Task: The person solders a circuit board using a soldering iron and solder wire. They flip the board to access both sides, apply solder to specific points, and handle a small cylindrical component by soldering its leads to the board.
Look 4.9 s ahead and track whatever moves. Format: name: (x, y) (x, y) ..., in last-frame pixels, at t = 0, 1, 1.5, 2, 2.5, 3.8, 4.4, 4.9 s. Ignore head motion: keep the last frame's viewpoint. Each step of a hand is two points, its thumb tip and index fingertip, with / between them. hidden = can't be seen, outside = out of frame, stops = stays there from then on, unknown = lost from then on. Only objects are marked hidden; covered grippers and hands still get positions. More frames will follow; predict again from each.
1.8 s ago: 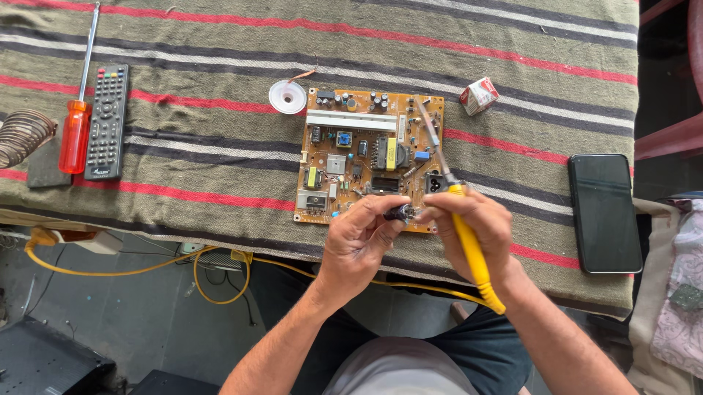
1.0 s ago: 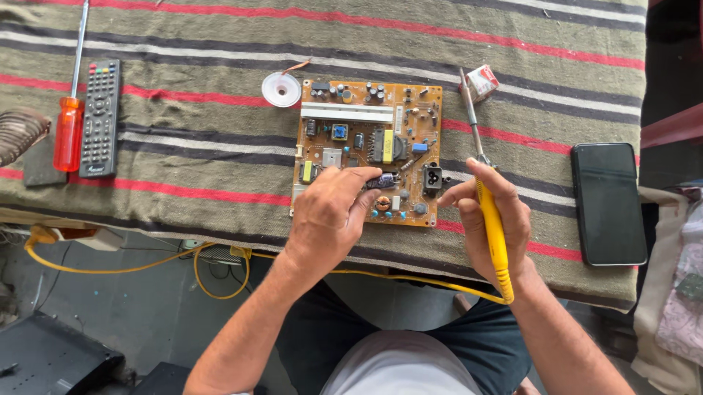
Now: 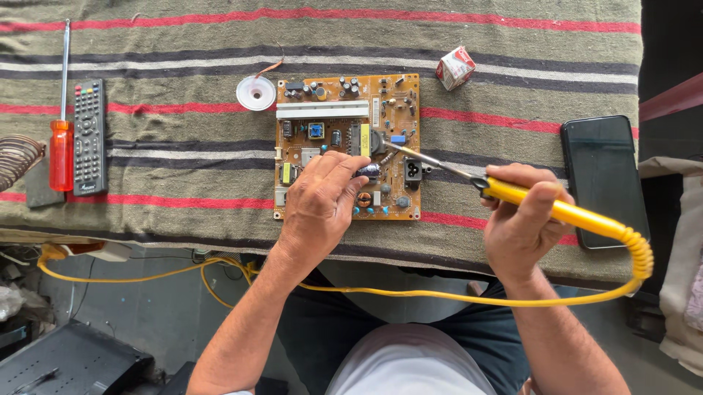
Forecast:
yellow soldering iron: (503, 191) (485, 195) (451, 223) (444, 228) (452, 224) (455, 215) (451, 220) (445, 218)
small dark cylindrical capacitor: (368, 170) (361, 169) (354, 170) stops
left hand: (364, 179)/(365, 160) (359, 179)/(358, 160) (352, 180)/(351, 160) stops
right hand: (548, 190)/(496, 179) (499, 180)/(481, 187) (437, 229)/(437, 208) (432, 237)/(421, 214) (438, 227)/(432, 209) (445, 222)/(432, 205) (442, 225)/(430, 208) (429, 227)/(421, 211)

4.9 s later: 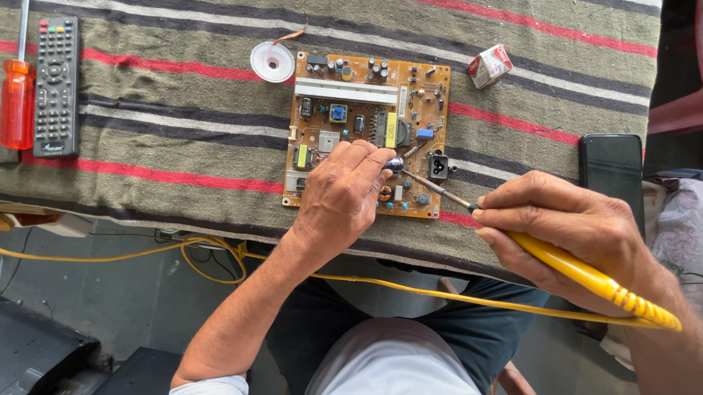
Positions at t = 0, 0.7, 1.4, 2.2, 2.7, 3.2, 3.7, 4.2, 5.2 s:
yellow soldering iron: (507, 228) (507, 223) (500, 206) (512, 219) (532, 226) (536, 228) (537, 226) (548, 168) (541, 152)
small dark cylindrical capacitor: (392, 163) (392, 161) (392, 160) (394, 161) (406, 164) (410, 167) (410, 167) (407, 168) (402, 168)
left hand: (385, 175)/(391, 153) (372, 175)/(389, 147) (372, 174)/(389, 146) (382, 176)/(392, 149) (396, 176)/(403, 154) (401, 180)/(410, 155) (400, 180)/(414, 154) (399, 178)/(411, 156) (393, 180)/(405, 157)
right hand: (486, 236)/(480, 218) (488, 234)/(481, 215) (471, 215)/(474, 198) (481, 227)/(487, 208) (498, 235)/(504, 216) (506, 238)/(511, 220) (510, 234)/(514, 218) (554, 143)/(535, 152) (554, 122)/(529, 136)

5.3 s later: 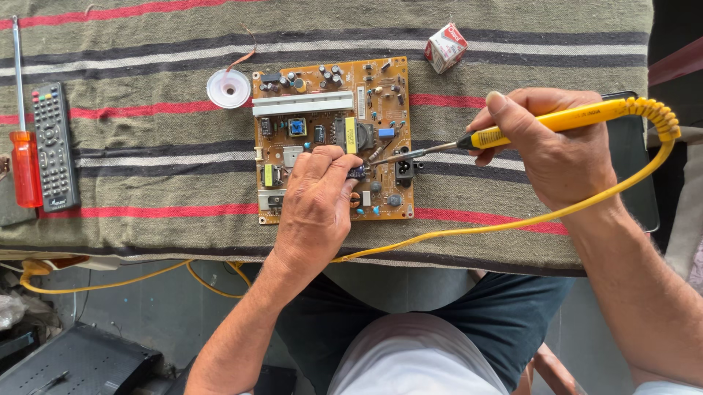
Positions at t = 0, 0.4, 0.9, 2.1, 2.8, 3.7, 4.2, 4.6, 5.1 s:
yellow soldering iron: (492, 136) (483, 106) (480, 104) (475, 108) (488, 134) (483, 192) (484, 209) (480, 209) (479, 198)
right hand: (495, 101)/(478, 119) (478, 74)/(467, 98) (477, 70)/(467, 92) (459, 89)/(461, 96) (468, 137)/(461, 128) (456, 198)/(454, 191) (452, 215)/(452, 203) (450, 214)/(451, 204) (455, 214)/(448, 197)

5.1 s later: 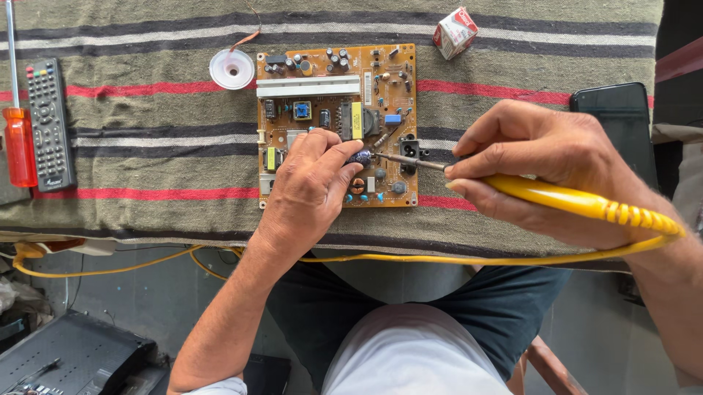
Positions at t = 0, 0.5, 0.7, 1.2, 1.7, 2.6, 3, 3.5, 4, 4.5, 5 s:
yellow soldering iron: (488, 179) (483, 170) (481, 150) (482, 121) (484, 131) (490, 153) (493, 150) (489, 151) (485, 156) stops
right hand: (463, 195)/(457, 177) (453, 191)/(448, 176) (446, 176)/(450, 161) (448, 149)/(452, 139) (449, 156)/(460, 143) (457, 175)/(469, 164) (464, 171)/(472, 163) (458, 171)/(466, 161) (455, 177)/(463, 167) (458, 181)/(463, 172) (456, 181)/(472, 171)

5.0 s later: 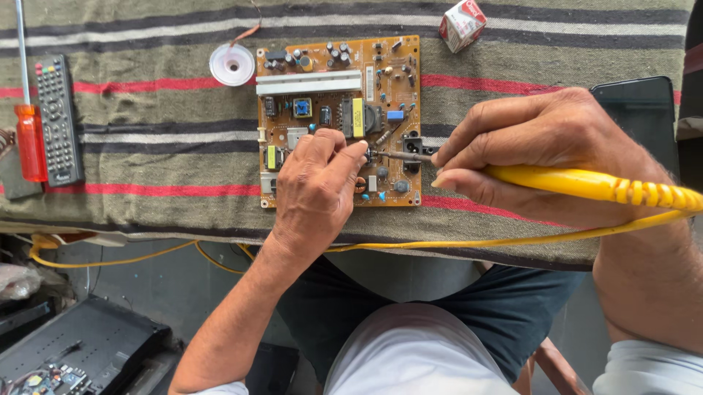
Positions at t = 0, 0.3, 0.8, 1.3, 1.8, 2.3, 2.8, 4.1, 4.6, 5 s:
yellow soldering iron: (485, 170) (485, 168) (463, 178) (455, 175) (470, 169) (607, 39) (618, 114) (557, 30) (610, 26) (687, 126)
small dark cylindrical capacitor: (365, 155) (364, 155) (349, 152) (351, 154) (351, 156) (347, 154) hidden (362, 160) stops
small red and white solder wire box: (462, 26) (462, 26) (462, 26) (462, 26) (462, 26) (462, 26) (462, 26) (476, 44) (471, 18) (469, 26)
left hand: (360, 164)/(362, 145) (363, 166)/(363, 148) (359, 183)/(362, 148) (381, 214)/(361, 151) (371, 221)/(363, 156) (369, 221)/(361, 148) (365, 213)/(353, 144) (484, 63)/(506, 17) (490, 38)/(505, 14) (484, 49)/outside
right hand: (450, 191)/(469, 180) (452, 189)/(470, 178) (416, 202)/(438, 185) (409, 204)/(445, 186) (432, 188)/(445, 179) (642, 29)/(611, 6) (637, 98)/(628, 90) (503, 45)/(508, 30) (558, 13)/outside outside/(666, 123)

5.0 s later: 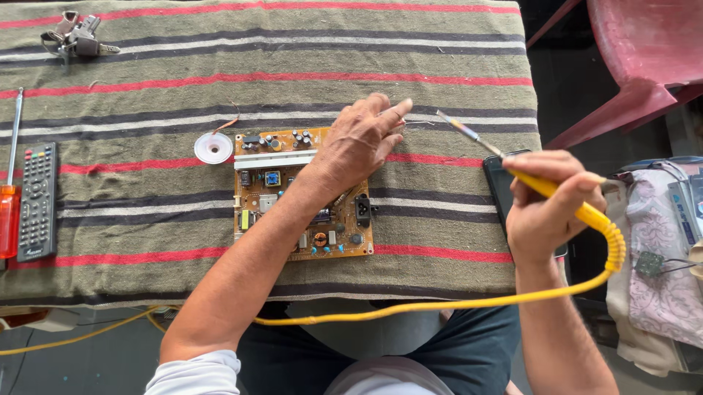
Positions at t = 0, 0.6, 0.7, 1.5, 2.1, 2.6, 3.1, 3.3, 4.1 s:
yellow soldering iron: (525, 176) (528, 179) (525, 179) (541, 179) (538, 188) (534, 185) (529, 183) stops
brown and green circuit board: (302, 192) (302, 192) (302, 192) (287, 165) (232, 87) (251, 218) (294, 229) stops
left hand: (405, 133)/(414, 100) (342, 277)/(328, 223) (339, 268)/(332, 220) (315, 216)/(309, 185) (198, 107)/(195, 96) (160, 208)/(178, 208) (238, 220)/(243, 206) (248, 226)/(244, 205) (250, 228)/(245, 206)
right hand: (594, 182)/(519, 175) (582, 196)/(532, 188) (571, 194)/(531, 185) (590, 191)/(548, 182) (604, 185)/(547, 193) (603, 178)/(545, 192) (595, 176)/(545, 190) stops

